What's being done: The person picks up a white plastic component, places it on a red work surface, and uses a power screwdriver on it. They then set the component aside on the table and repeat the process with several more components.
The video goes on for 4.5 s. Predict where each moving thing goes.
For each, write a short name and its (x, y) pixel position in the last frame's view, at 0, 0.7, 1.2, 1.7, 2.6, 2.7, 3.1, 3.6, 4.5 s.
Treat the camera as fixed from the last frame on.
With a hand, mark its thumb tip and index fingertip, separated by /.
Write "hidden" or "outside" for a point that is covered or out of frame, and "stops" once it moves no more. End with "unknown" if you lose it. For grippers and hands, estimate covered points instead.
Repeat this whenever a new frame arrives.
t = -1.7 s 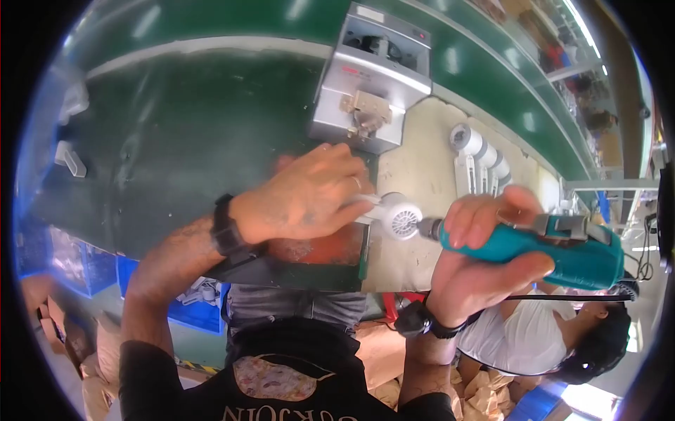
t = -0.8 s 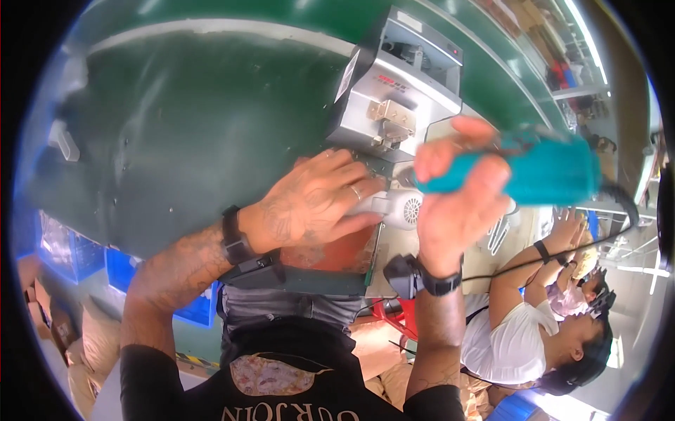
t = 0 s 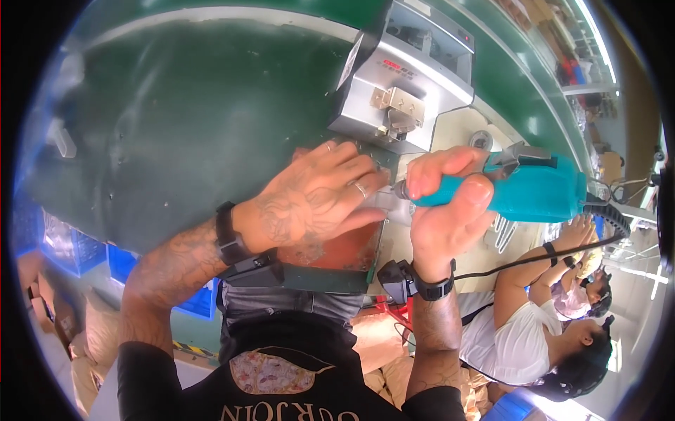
teal power screwdriver: (501, 191) (511, 109) (515, 226) (494, 227) (507, 328) (510, 325) (501, 332) (497, 280) (509, 298)
white plastic handheld fan body: (386, 203) (387, 197) (388, 196) (385, 198) (207, 89) (176, 80) stops
white plastic handheld fan body: (483, 164) (483, 164) (483, 164) (483, 164) (483, 164) (483, 164) (483, 164) (463, 219) (444, 206)
left hand: (370, 213)/(379, 182) (367, 206)/(386, 181) (368, 204)/(379, 178) (366, 205)/(378, 182) (215, 127)/(211, 99) (296, 128)/(299, 93) (494, 178)/(469, 155) (445, 218)/(443, 202) (429, 221)/(425, 204)
right hand: (492, 189)/(450, 159) (489, 86)/(455, 75) (520, 229)/(473, 166) (482, 224)/(446, 183) (491, 344)/(480, 291) (494, 341)/(479, 283) (484, 349)/(470, 293) (479, 287)/(467, 243) (492, 305)/(487, 260)

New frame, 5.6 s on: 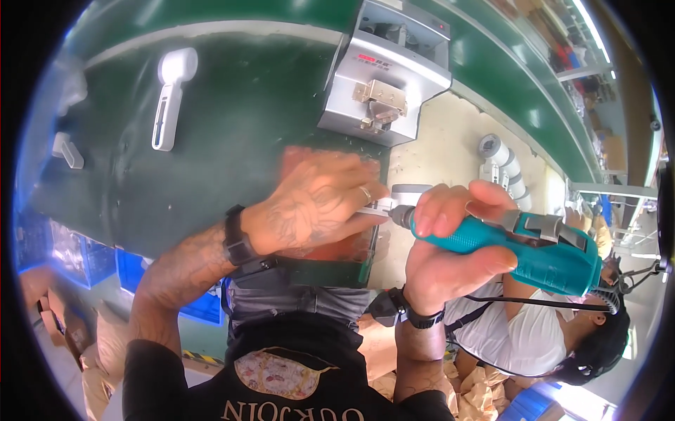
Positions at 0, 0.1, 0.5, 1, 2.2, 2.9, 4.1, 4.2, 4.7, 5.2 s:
teal power screwdriver: (506, 247) (500, 237) (489, 229) (517, 157) (489, 173) (499, 150) (486, 209) (486, 211) (483, 215) (503, 313)
white plastic handheld fan body: (388, 203) (382, 204) (381, 205) (383, 192) (378, 196) (381, 194) (375, 193) (377, 195) (369, 204) (210, 109)
left hand: (374, 220)/(377, 195) (372, 220)/(373, 194) (372, 222)/(376, 197) (368, 202)/(377, 170) (366, 211)/(368, 176) (368, 206)/(369, 177) (353, 197)/(371, 176) (355, 197)/(374, 176) (357, 208)/(375, 183) (206, 142)/(205, 113)
right hand: (509, 285)/(475, 178) (511, 269)/(467, 170) (500, 247)/(451, 160) (539, 160)/(474, 95) (471, 166)/(437, 134) (477, 128)/(438, 120) (468, 211)/(438, 167) (475, 211)/(441, 176) (458, 221)/(432, 189) (492, 328)/(473, 269)

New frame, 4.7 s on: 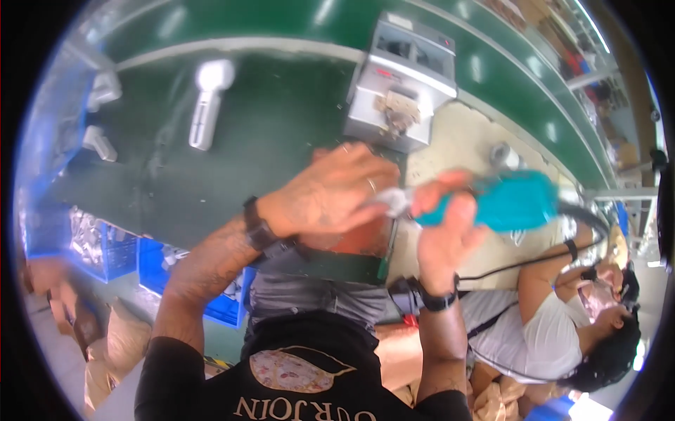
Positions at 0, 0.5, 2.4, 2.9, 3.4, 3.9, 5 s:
teal power screwdriver: (490, 204) (514, 302) (534, 160) (473, 87) (493, 156) (483, 153) (493, 184)
white plastic handheld fan body: (390, 201) (253, 111) (238, 99) stops
white plastic handheld fan body: (504, 160) (504, 160) (401, 202) (392, 187) stops
left hand: (379, 206)/(396, 183) (246, 139)/(246, 113) (387, 211)/(392, 184) (384, 202)/(388, 175) (385, 203)/(389, 174) (386, 201)/(386, 174) (381, 190)/(384, 170)
right hand: (467, 207)/(446, 185) (503, 313)/(485, 262) (553, 164)/(491, 106) (446, 73)/(424, 80) (485, 151)/(451, 129) (463, 147)/(437, 143) (489, 181)/(449, 148)

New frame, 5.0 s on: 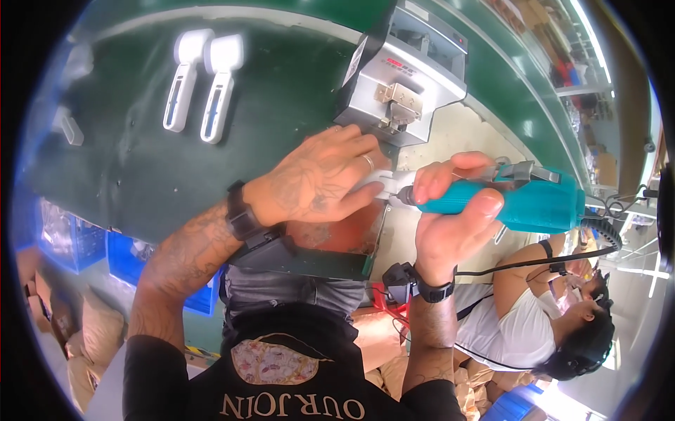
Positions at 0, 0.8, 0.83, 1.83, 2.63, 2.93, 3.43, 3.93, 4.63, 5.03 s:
teal power screwdriver: (500, 202) (491, 195) (491, 194) (492, 311) (491, 258) (503, 260) (504, 236) (504, 227) (514, 224) (521, 123)
white plastic handheld fan body: (384, 183) (378, 182) (377, 181) (232, 89) stops
white plastic handheld fan body: hidden hidden hidden (509, 196) (432, 208) (400, 209) (390, 206) (392, 210) (397, 210) (390, 196)
left hand: (372, 187)/(377, 165) (371, 189)/(385, 167) (369, 190)/(384, 168) (494, 186)/(482, 171) (410, 217)/(418, 200) (380, 219)/(391, 197) (383, 220)/(388, 197) (381, 218)/(380, 198) (385, 216)/(389, 195) (376, 206)/(378, 177)
right hand: (502, 203)/(455, 156) (470, 200)/(438, 174) (469, 201)/(437, 173) (481, 339)/(458, 280) (476, 265)/(459, 223) (494, 269)/(469, 212) (516, 259)/(469, 177) (506, 245)/(462, 168) (525, 244)/(479, 157) (521, 109)/(473, 76)

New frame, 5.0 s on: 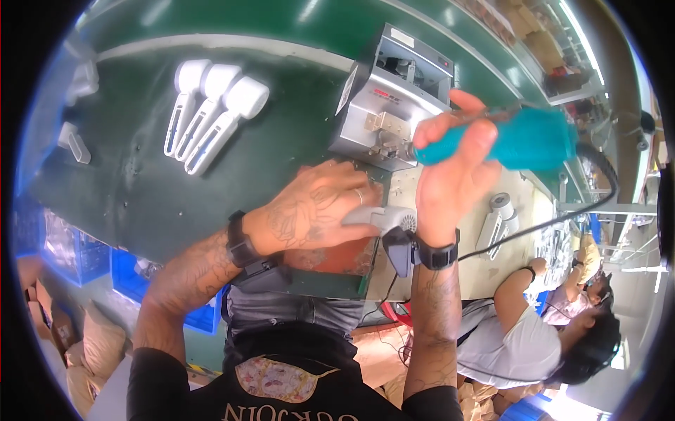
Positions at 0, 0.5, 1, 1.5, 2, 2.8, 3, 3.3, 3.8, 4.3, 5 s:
teal power screwdriver: (498, 140) (468, 120) (483, 190) (475, 186) (478, 116) (482, 223) (471, 220) (473, 220) (490, 328) (488, 329) (482, 280)
white plastic handheld fan body: (380, 218) (373, 213) (378, 213) (380, 212) (375, 208) (378, 210) (371, 210) (373, 207) (287, 176) (245, 130) (245, 130)
white plastic handheld fan body: hidden hidden hidden hidden hidden hidden hidden hidden (477, 188) (477, 188) (426, 223)
left hand: (367, 228)/(367, 200) (361, 230)/(370, 200) (367, 224)/(366, 196) (369, 225)/(368, 195) (356, 219)/(371, 194) (361, 219)/(370, 194) (359, 220)/(371, 195) (363, 216)/(372, 192) (276, 203)/(269, 181) (464, 211)/(466, 185) (414, 231)/(413, 211)
right hand: (495, 128)/(452, 98) (446, 107)/(417, 107) (477, 190)/(441, 157) (453, 181)/(425, 174) (457, 98)/(430, 96) (477, 229)/(440, 185) (456, 224)/(430, 192) (449, 221)/(424, 202) (496, 355)/(469, 298) (467, 349)/(453, 297) (464, 281)/(454, 248)

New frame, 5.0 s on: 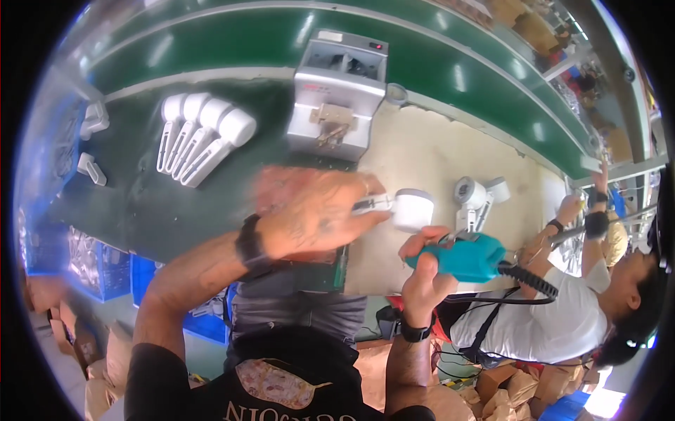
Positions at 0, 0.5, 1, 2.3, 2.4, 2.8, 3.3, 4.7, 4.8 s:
teal power screwdriver: (459, 258) (451, 248) (416, 202) (417, 174) (424, 163) (377, 71) (408, 137) (374, 79) (393, 105)
white plastic handheld fan body: (393, 205) (357, 211) (345, 214) (345, 213) (347, 211) (345, 198) (339, 200) (336, 196) (332, 199)
left hand: (378, 214)/(375, 194) (339, 221)/(341, 199) (338, 224)/(339, 201) (334, 220)/(331, 195) (333, 218)/(331, 193) (324, 216)/(333, 186) (326, 213)/(325, 184) (318, 206)/(319, 185) (319, 204)/(322, 183)
right hand: (429, 258)/(426, 228) (440, 250)/(416, 196) (426, 217)/(387, 161) (414, 180)/(380, 132) (421, 159)/(383, 117) (347, 65)/(343, 73) (389, 127)/(372, 119) (350, 72)/(344, 85) (376, 93)/(360, 100)

